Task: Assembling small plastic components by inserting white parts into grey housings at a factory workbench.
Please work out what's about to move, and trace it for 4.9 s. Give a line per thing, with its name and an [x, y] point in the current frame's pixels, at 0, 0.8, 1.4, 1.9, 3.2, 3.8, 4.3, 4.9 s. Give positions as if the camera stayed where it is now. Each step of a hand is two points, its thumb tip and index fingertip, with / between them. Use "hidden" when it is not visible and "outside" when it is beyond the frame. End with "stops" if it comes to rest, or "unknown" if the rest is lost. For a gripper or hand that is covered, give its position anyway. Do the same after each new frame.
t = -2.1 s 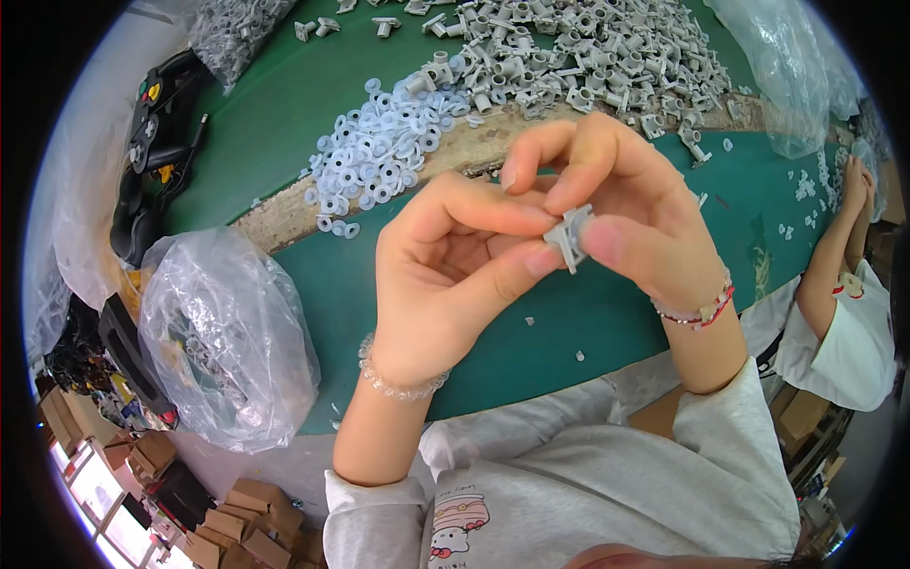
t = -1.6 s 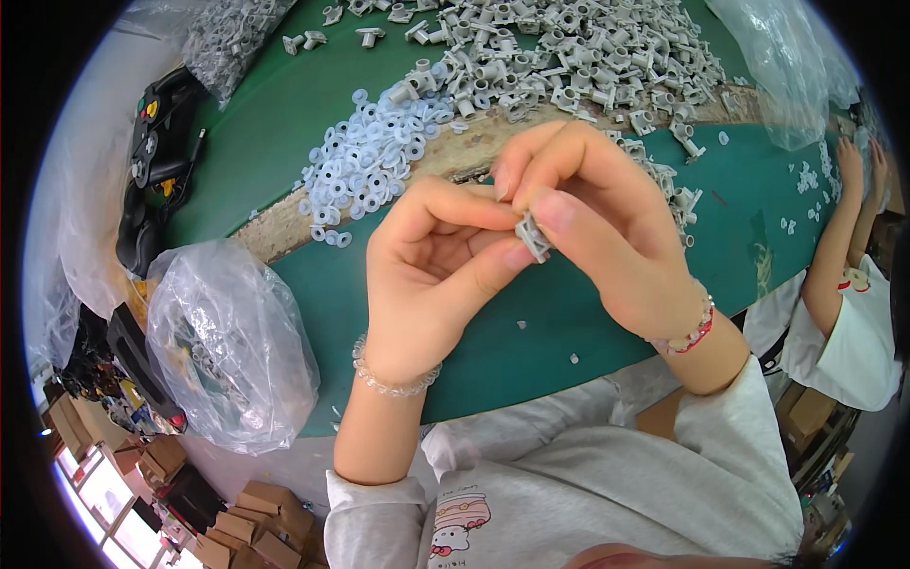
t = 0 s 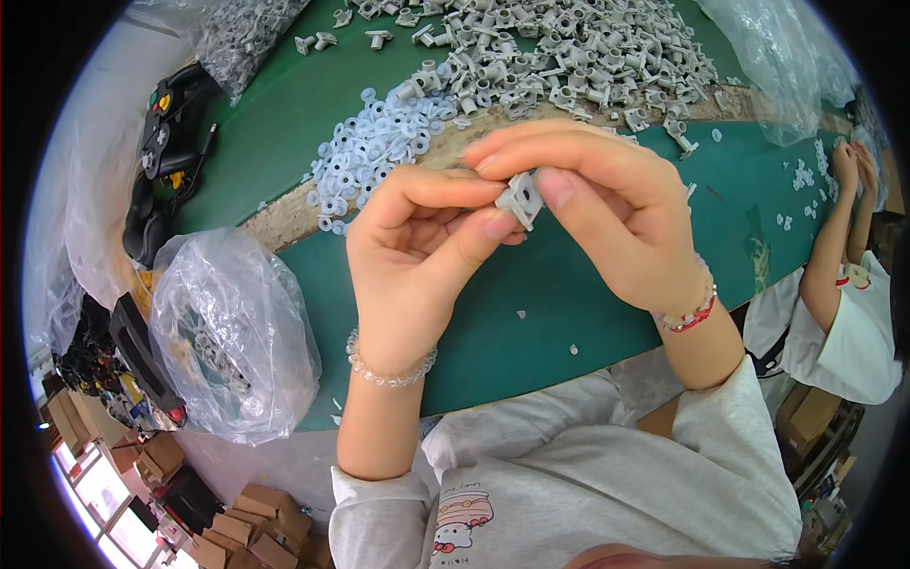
grey plastic housing: hidden hidden hidden [544, 149] [506, 140] [501, 149] [505, 145] [493, 140]
left hand: [501, 221]/[483, 191] [124, 389]/[102, 379] [475, 181]/[478, 153] [518, 154]/[519, 127] [496, 158]/[494, 121] [495, 169]/[491, 134] [498, 167]/[491, 121] [486, 159]/[483, 114]
right hand: [555, 176]/[500, 169] [480, 172]/[454, 126] [489, 157]/[477, 144] [553, 84]/[556, 79] [522, 142]/[513, 110] [516, 159]/[515, 137] [526, 143]/[522, 132] [525, 153]/[511, 126]

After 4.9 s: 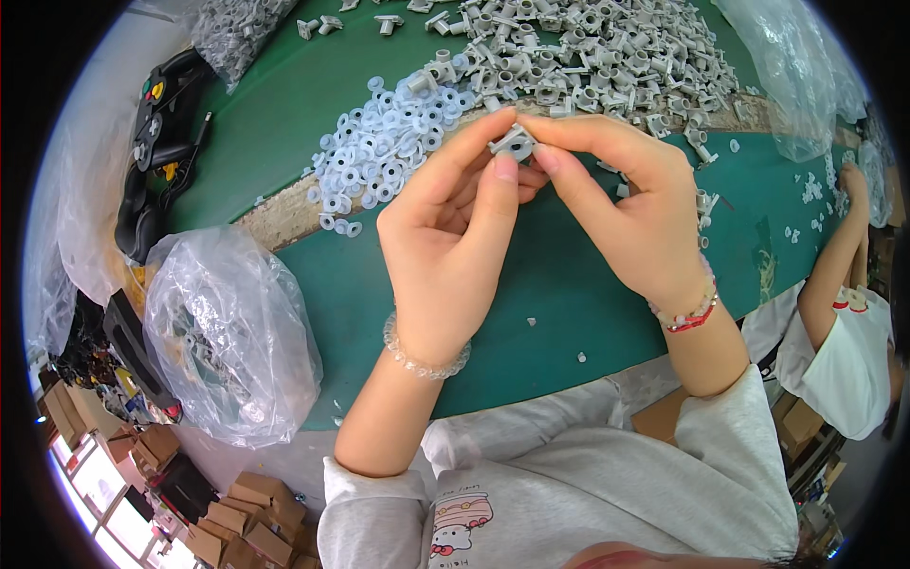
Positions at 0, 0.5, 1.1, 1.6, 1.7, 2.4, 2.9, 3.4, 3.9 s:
grey plastic housing: hidden hidden hidden hidden hidden hidden [502, 156] [481, 166] [493, 171]
translucent white ring insert: hidden hidden [431, 139] [437, 135] [450, 130] [582, 57] [522, 118] [489, 170] hidden
left hand: [507, 163]/[505, 114] [479, 170]/[487, 119] [186, 358]/[168, 319] [389, 176]/[398, 131] [415, 161]/[422, 124] [536, 126]/[536, 106] [494, 164]/[479, 141] [461, 184]/[458, 161] [471, 195]/[472, 171]
right hand: [548, 159]/[535, 129] [542, 158]/[531, 139] [492, 149]/[462, 127] [491, 145]/[471, 130] [491, 142]/[481, 130] [587, 60]/[580, 46] [551, 136]/[534, 105] [504, 178]/[508, 159] [502, 187]/[506, 157]

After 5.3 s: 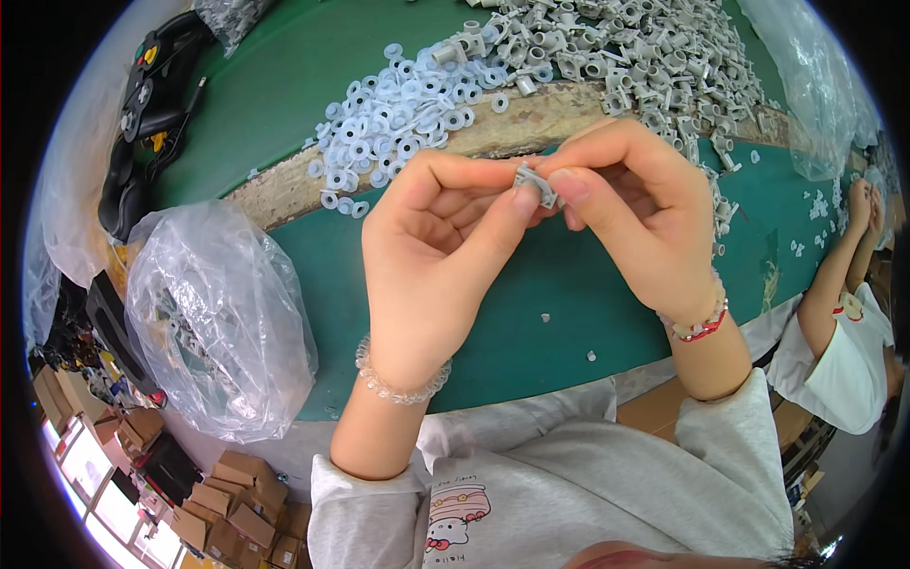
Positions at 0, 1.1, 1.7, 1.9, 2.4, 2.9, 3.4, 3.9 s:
grey plastic housing: [535, 186] [349, 308] hidden hidden hidden hidden hidden hidden
grey plastic housing: hidden hidden hidden hidden [550, 134] [515, 181] [541, 183] [559, 208]
translucent white ring insert: [499, 102] [499, 102] [536, 85] [610, 77] [586, 103] [532, 174] [556, 182] hidden
left hand: [522, 193]/[507, 171] [288, 303]/[289, 263] [316, 183]/[311, 153] [531, 106]/[527, 80] [522, 153]/[540, 128] [510, 203]/[512, 153] [513, 195]/[514, 170] [531, 210]/[534, 191]
right hand: [561, 184]/[550, 171] [541, 160]/[532, 118] [550, 112]/[553, 96] [602, 89]/[614, 71] [599, 119]/[591, 100] [551, 180]/[539, 159] [572, 192]/[553, 151] [583, 213]/[556, 169]

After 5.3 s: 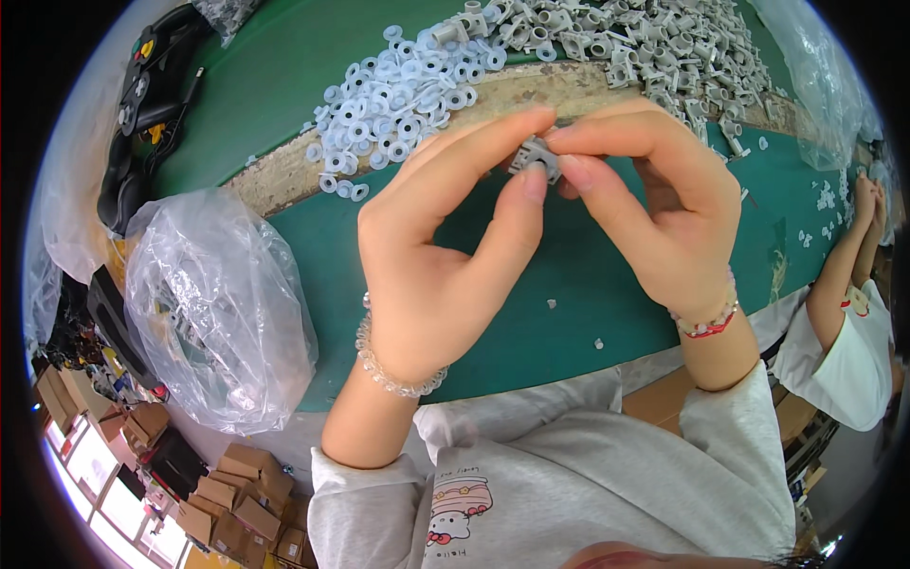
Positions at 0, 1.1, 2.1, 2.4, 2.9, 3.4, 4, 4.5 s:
left hand: [524, 183]/[525, 116] [531, 182]/[527, 129] [538, 192]/[540, 133] [540, 191]/[541, 133] [541, 189]/[536, 130] [543, 195]/[538, 126] [547, 198]/[539, 139] [526, 189]/[520, 137]
right hand: [578, 169]/[563, 142] [565, 169]/[548, 147] [584, 167]/[568, 139] [583, 167]/[570, 144] [580, 166]/[565, 140] [580, 167]/[566, 140] [581, 169]/[569, 147] [561, 191]/[545, 151]

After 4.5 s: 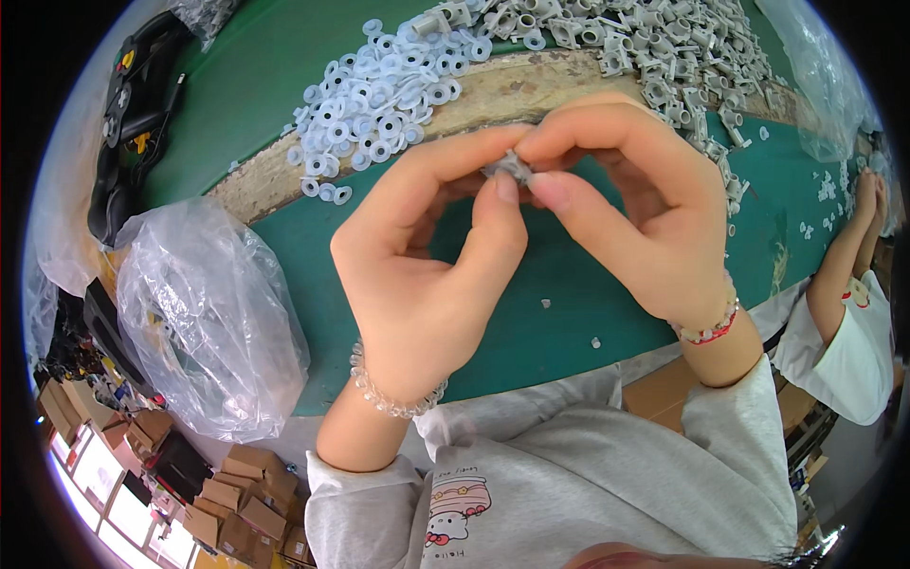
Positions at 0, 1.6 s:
grey plastic housing: [509, 169] [526, 229]
left hand: [512, 188]/[505, 132] [515, 244]/[511, 191]
right hand: [549, 188]/[531, 147] [546, 259]/[524, 188]

